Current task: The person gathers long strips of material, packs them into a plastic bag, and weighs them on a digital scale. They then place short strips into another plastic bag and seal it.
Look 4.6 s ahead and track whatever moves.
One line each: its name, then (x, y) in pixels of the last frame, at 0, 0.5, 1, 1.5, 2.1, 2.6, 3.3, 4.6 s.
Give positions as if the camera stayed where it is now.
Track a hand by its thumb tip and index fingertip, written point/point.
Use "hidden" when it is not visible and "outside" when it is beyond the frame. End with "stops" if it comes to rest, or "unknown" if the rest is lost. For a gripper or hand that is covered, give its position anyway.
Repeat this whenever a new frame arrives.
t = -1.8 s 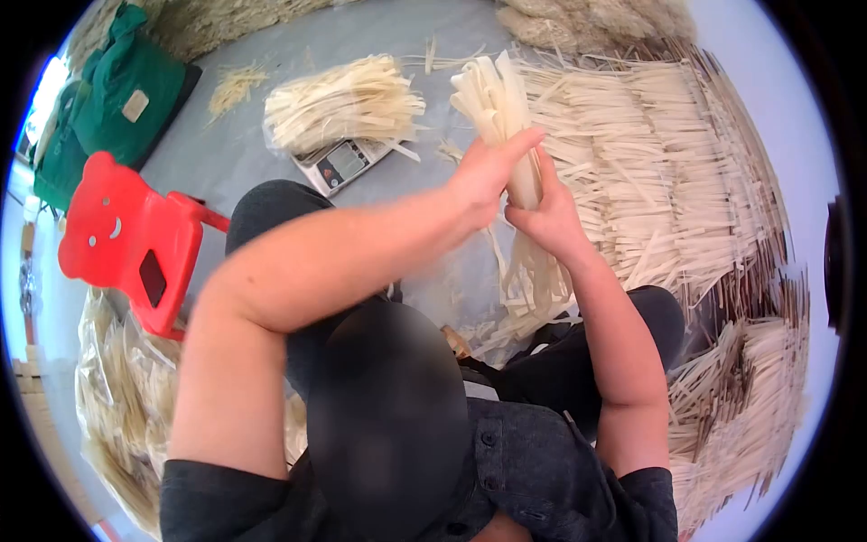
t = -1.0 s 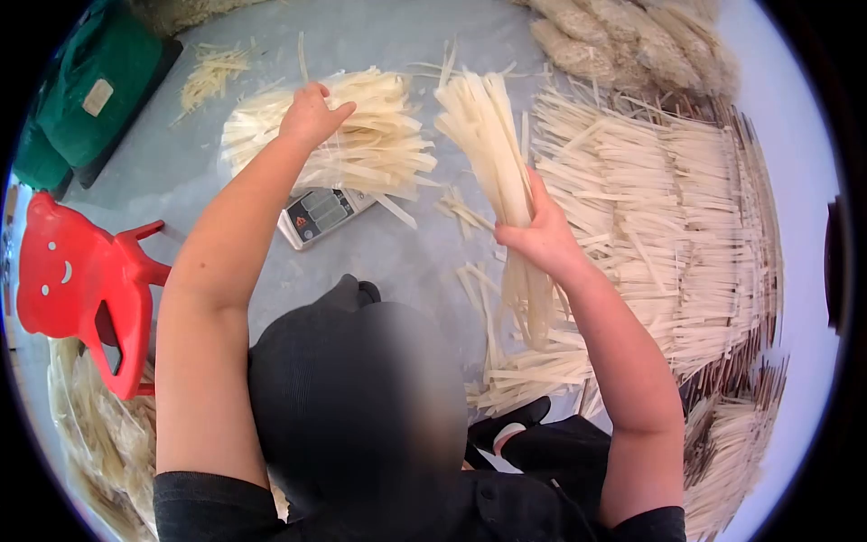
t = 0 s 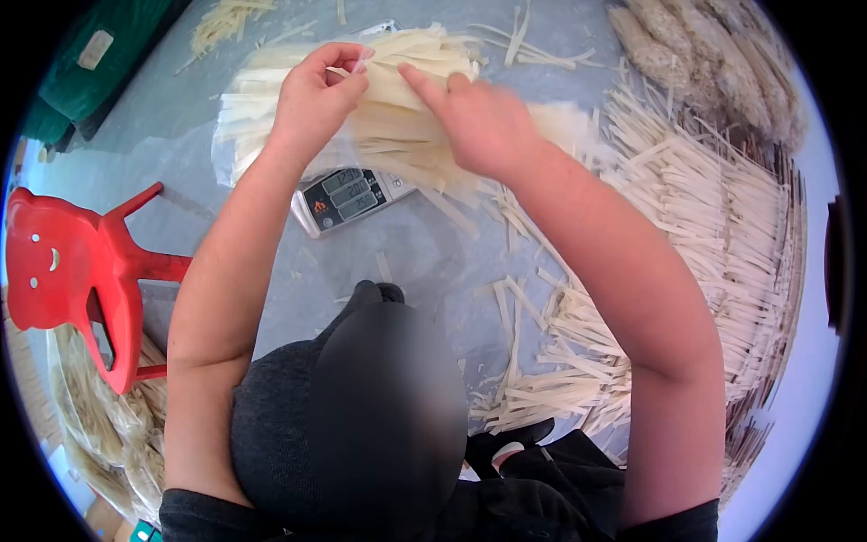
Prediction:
clear plastic bag of pale strips: (339, 119) (344, 121) (358, 110) stops
thick bundle of long pale strips: (454, 102) (428, 101) hidden hidden hidden hidden hidden hidden
slim bundle of long pale strips: hidden hidden hidden hidden (548, 399) (554, 401) (549, 395) (693, 388)
left hand: (364, 75)/(366, 58) (367, 97)/(371, 74) (386, 70)/(385, 44) (417, 89)/(438, 66) (519, 148)/(542, 125) (620, 505)/(628, 495) (600, 472)/(607, 464) unknown
right hand: (468, 119)/(414, 66) (486, 117)/(517, 45) (516, 83)/(537, 60) (561, 220)/(553, 214) (575, 397)/(570, 398) (572, 395)/(570, 413) (556, 395)/(557, 390) (645, 436)/(727, 372)

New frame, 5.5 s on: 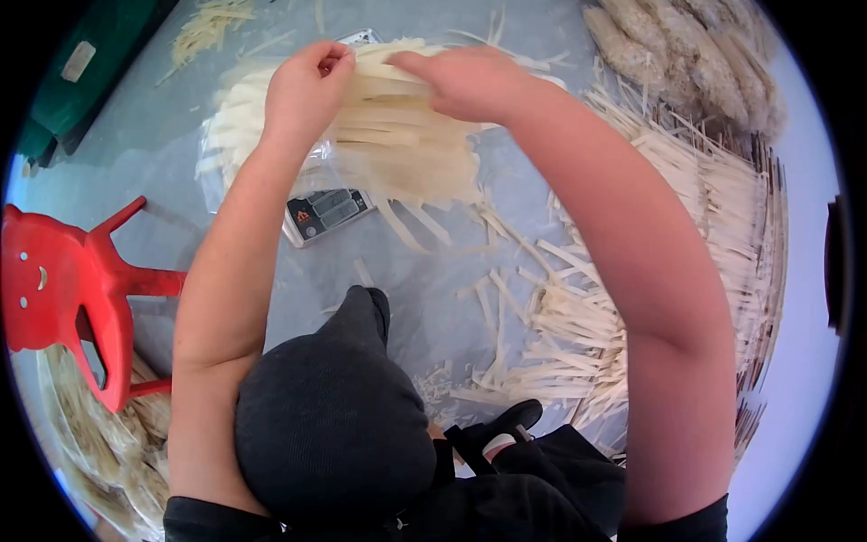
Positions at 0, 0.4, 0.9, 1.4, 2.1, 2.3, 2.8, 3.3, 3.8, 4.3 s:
clear plastic bag of pale strips: (339, 129) (340, 128) (343, 134) (354, 144) (354, 144) (359, 139) (515, 234) (520, 360) (512, 368) (513, 363)
left hand: (343, 57)/(343, 59) (345, 61)/(343, 59) (371, 53)/(367, 44) (398, 60)/(399, 53) (370, 71)/(350, 54) (359, 74)/(346, 60) (554, 164)/(547, 154) (440, 366)/(435, 350) (414, 370)/(417, 353) (406, 367)/(414, 342)
right hand: (443, 96)/(399, 67) (492, 51)/(523, 39) (536, 96)/(546, 90) (540, 210)/(533, 209) (508, 184)/(502, 185) (490, 169)/(476, 180) (630, 269)/(606, 242) (502, 476)/(518, 453) (502, 498)/(507, 479) (457, 459)/(459, 449)

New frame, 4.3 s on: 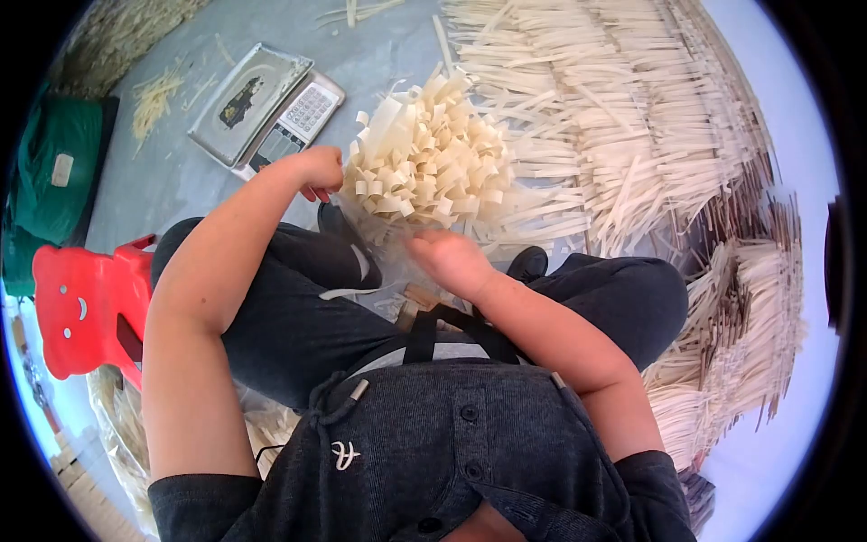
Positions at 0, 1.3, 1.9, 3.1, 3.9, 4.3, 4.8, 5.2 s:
single pale strip: hidden (480, 61) (409, 70) (377, 115) hidden hidden hidden hidden
right hand: (416, 258)/(413, 247) (484, 128)/(486, 138) (443, 138)/(451, 140) (429, 177)/(432, 174) (434, 184)/(433, 172) (429, 181)/(428, 166) (420, 174)/(429, 161) (438, 183)/(435, 170)

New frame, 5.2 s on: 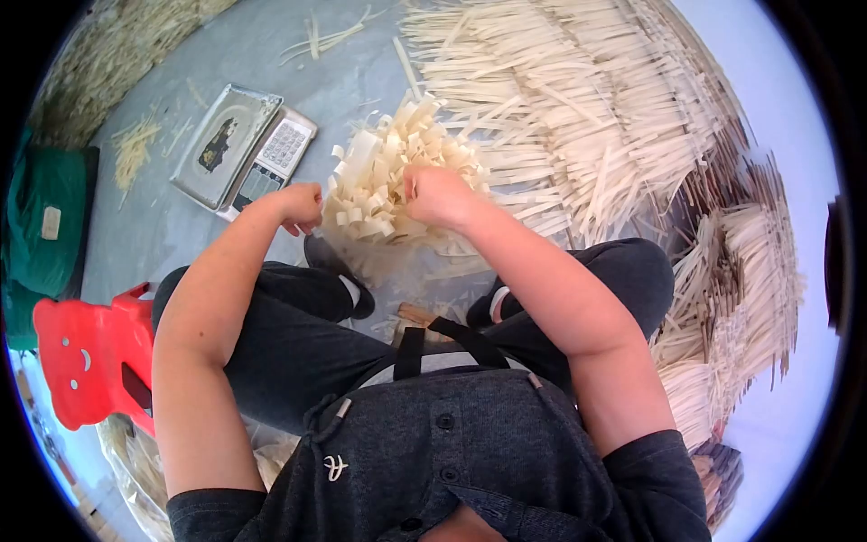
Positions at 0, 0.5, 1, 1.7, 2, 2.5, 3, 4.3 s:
clear plastic bag of pale strips: (393, 183) (406, 183) (374, 198) (374, 166) (407, 133) (416, 175) (432, 218) (431, 265)
left hand: (316, 224)/(316, 211) (312, 227)/(311, 214) (302, 227)/(314, 217) (310, 188)/(312, 180) (320, 153)/(329, 138) (349, 165)/(345, 145) (364, 223)/(368, 205) (377, 204)/(397, 182)
right hand: (414, 204)/(410, 192) (539, 101)/(532, 100) (419, 192)/(409, 194) (441, 146)/(431, 148) (493, 120)/(488, 132) (481, 157)/(476, 170) (489, 219)/(486, 221) (404, 187)/(402, 178)

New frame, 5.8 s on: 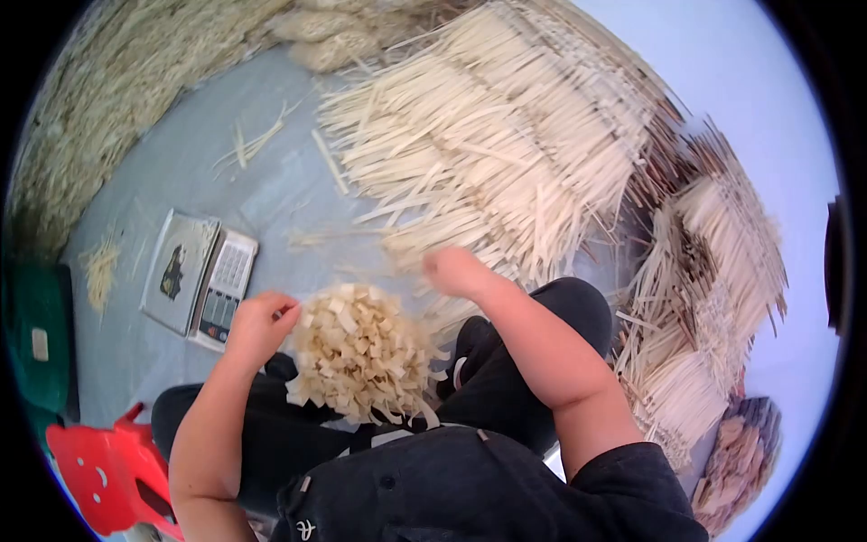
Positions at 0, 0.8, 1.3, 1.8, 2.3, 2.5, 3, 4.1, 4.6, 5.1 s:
clear plastic bag of pale strips: (360, 352) (350, 310) (335, 298) (319, 286) (313, 284) (327, 292) (330, 283) (332, 296) (331, 310) (318, 312)
left hand: (298, 311)/(295, 309) (313, 365)/(305, 345) (294, 339)/(290, 328) (268, 312)/(264, 308) (260, 294)/(256, 290) (283, 323)/(277, 316) (327, 340)/(329, 348) (320, 367)/(322, 376) (302, 318)/(288, 306) (273, 319)/(266, 290)
right hand: (428, 277)/(423, 274) (407, 331)/(394, 328) (387, 321)/(378, 326) (377, 271)/(379, 283) (383, 256)/(384, 270) (386, 294)/(394, 305) (351, 366)/(312, 327) (348, 356)/(318, 311) (270, 287)/(274, 243) (278, 307)/(275, 294)

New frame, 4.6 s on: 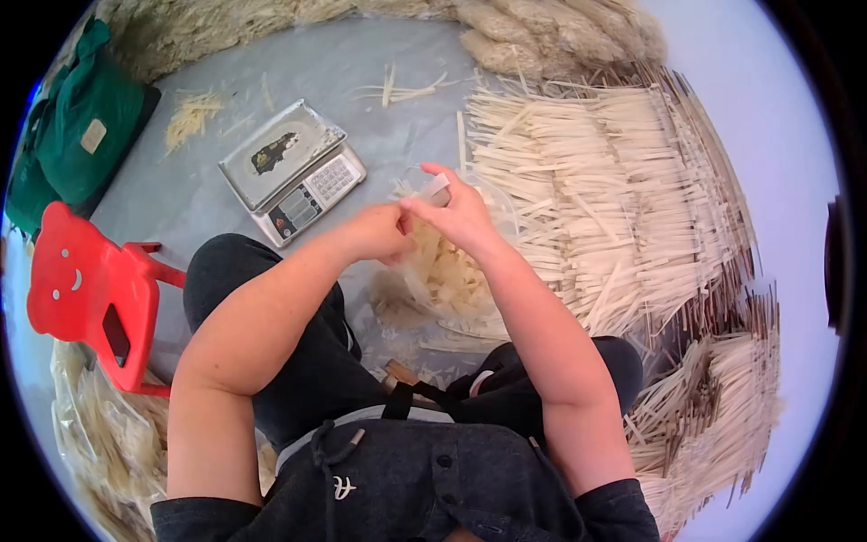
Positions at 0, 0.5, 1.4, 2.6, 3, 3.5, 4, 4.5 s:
left hand: (416, 250)/(406, 234) (394, 235)/(395, 209) (394, 233)/(398, 205) (407, 223)/(403, 220) (414, 221)/(397, 221) (400, 219)/(387, 234) (387, 221)/(367, 220) (384, 199)/(370, 207)
right hand: (413, 206)/(431, 175) (401, 228)/(403, 216) (409, 227)/(415, 205) (477, 217)/(482, 216) (525, 226)/(536, 236) (527, 233)/(526, 247) (460, 183)/(466, 177) (451, 164)/(449, 159)

